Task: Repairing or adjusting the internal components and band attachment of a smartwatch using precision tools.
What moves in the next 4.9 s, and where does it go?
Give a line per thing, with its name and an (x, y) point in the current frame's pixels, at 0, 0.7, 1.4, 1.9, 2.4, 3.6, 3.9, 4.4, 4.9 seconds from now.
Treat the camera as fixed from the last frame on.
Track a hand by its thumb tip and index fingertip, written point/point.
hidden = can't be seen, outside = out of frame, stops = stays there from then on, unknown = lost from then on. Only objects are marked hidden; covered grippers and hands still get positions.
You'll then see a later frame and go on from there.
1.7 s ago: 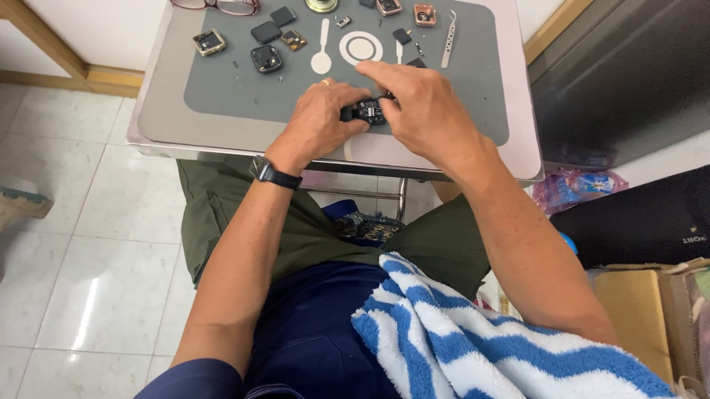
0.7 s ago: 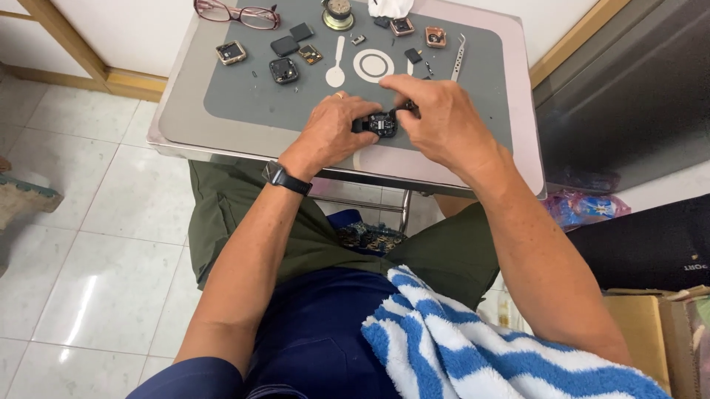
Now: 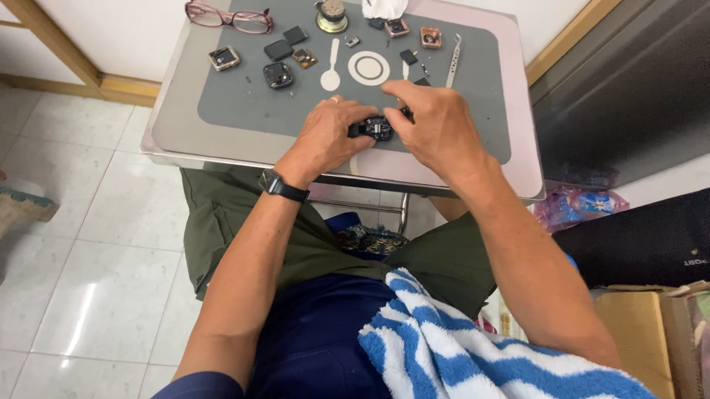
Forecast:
right hand: (397, 108)/(385, 91) (395, 113)/(401, 117) (393, 105)/(380, 78) (397, 98)/(385, 80) (395, 106)/(382, 85) (401, 117)/(367, 83) stops

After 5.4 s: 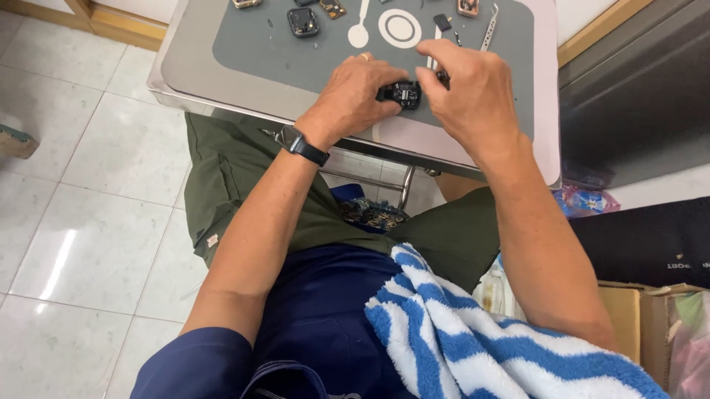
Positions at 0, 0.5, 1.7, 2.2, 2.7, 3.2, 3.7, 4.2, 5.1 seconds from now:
right hand: (430, 68)/(422, 51) (437, 74)/(413, 30) (433, 62)/(426, 48) (438, 78)/(415, 33) (431, 60)/(428, 41) (436, 77)/(419, 23) (431, 61)/(425, 29) (435, 71)/(415, 38) (438, 77)/(419, 23)

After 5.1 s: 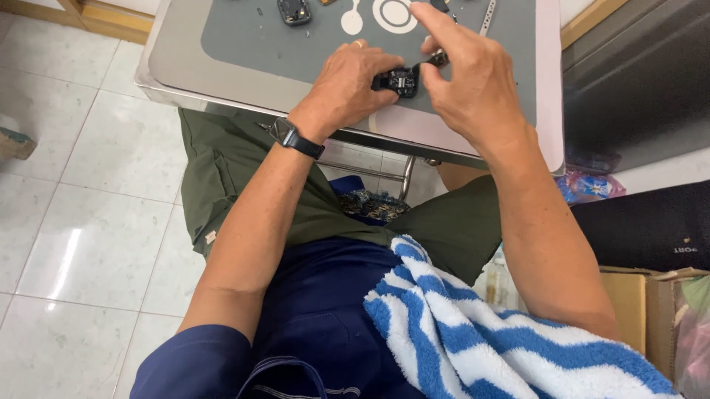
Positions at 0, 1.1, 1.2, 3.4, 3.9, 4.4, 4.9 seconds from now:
black precision screwdriver: (437, 59) (439, 61) (437, 59) (580, 119) (580, 138) (580, 157) (561, 128)
blue and white striped towel: (493, 332) (493, 332) (493, 332) (493, 332) (489, 277) (442, 209) (428, 155)
opened black smartwatch body: (402, 81) (401, 81) (401, 81) (378, 56) (378, 56) (378, 56) (385, 53)
left hand: (394, 92)/(402, 63) (392, 93)/(400, 61) (393, 93)/(400, 59) (551, 190)/(554, 187) (484, 168)/(473, 185) (410, 147)/(401, 151) (387, 70)/(384, 15)
right hand: (435, 62)/(414, 5) (432, 47)/outside (428, 48)/(421, 0) (620, 106)/(598, 114) unknown

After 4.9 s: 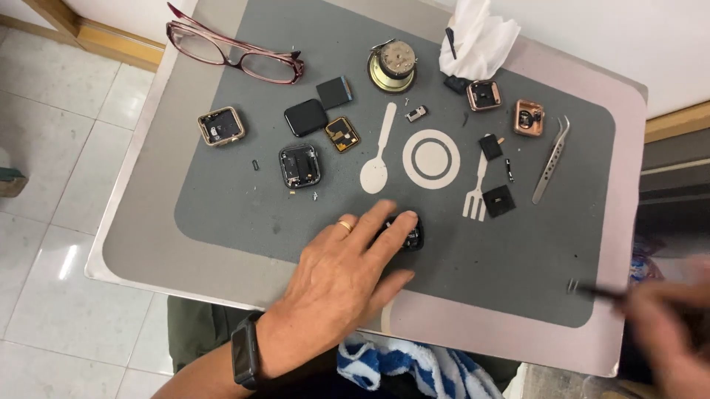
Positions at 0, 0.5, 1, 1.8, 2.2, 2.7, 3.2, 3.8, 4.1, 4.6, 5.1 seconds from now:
black precision screwdriver: (610, 295) (483, 34) (478, 43) (519, 183) (506, 261) (501, 269) (497, 270) stops
left hand: (407, 272)/(410, 217) (404, 268)/(407, 211) (404, 266)/(410, 215) (403, 255)/(404, 207) (397, 254)/(412, 215) stops
right hand: (626, 299)/(643, 305) (489, 22)/outside (482, 31)/outside (528, 168)/(560, 130) (518, 253)/(555, 227) (513, 262)/(552, 239) (505, 261)/(544, 239) (501, 259)/(538, 236) stops

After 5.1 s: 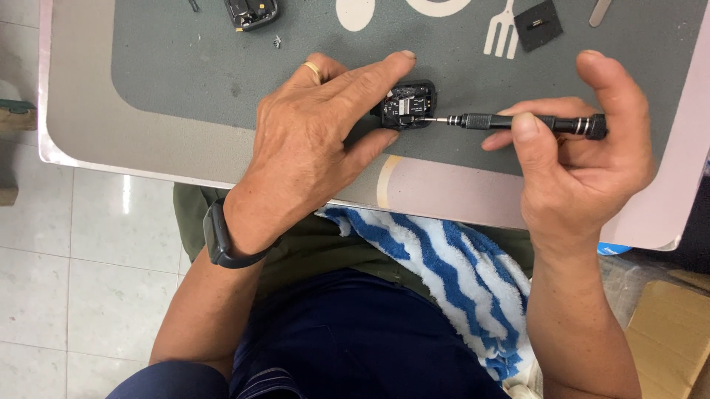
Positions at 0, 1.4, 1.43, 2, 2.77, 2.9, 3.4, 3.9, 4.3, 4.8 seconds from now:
black precision screwdriver: (516, 123) (454, 128) (453, 128) (430, 136) (449, 122) (457, 119) (444, 131) (451, 129) (442, 134) (454, 127)
left hand: (388, 126)/(402, 62) (396, 133)/(397, 74) (396, 133)/(397, 74) (398, 132)/(392, 76) (397, 130)/(392, 77) (397, 130)/(392, 78) (395, 128)/(394, 74) (395, 129)/(389, 77) stops
right hand: (523, 110)/(584, 59) (457, 129)/(434, 97) (459, 127)/(436, 99) (409, 155)/(418, 114) (443, 111)/(406, 78) (435, 107)/(419, 83) (441, 120)/(398, 84) (425, 113)/(404, 95) (449, 124)/(385, 78) (427, 117)/(405, 90)

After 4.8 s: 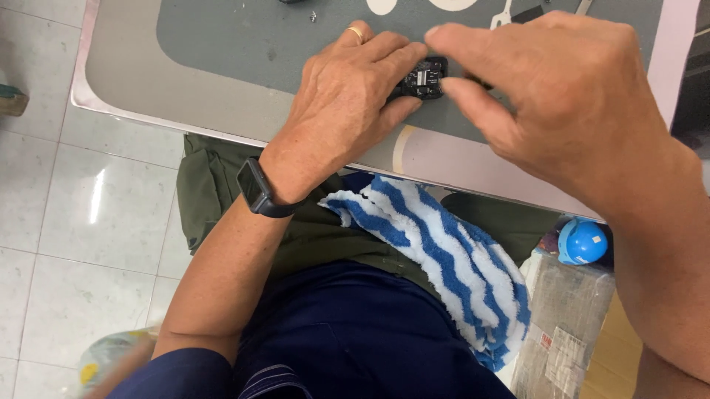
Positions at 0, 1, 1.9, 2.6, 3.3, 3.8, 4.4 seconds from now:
black precision screwdriver: (475, 81) (473, 91) (469, 89) (486, 82) (469, 88) (461, 89) (473, 85)
right hand: (451, 75)/(437, 45) (474, 89)/(441, 52) (470, 79)/(438, 56) (477, 64)/(456, 59) (480, 75)/(442, 52) (475, 77)/(442, 64) (468, 72)/(437, 57)

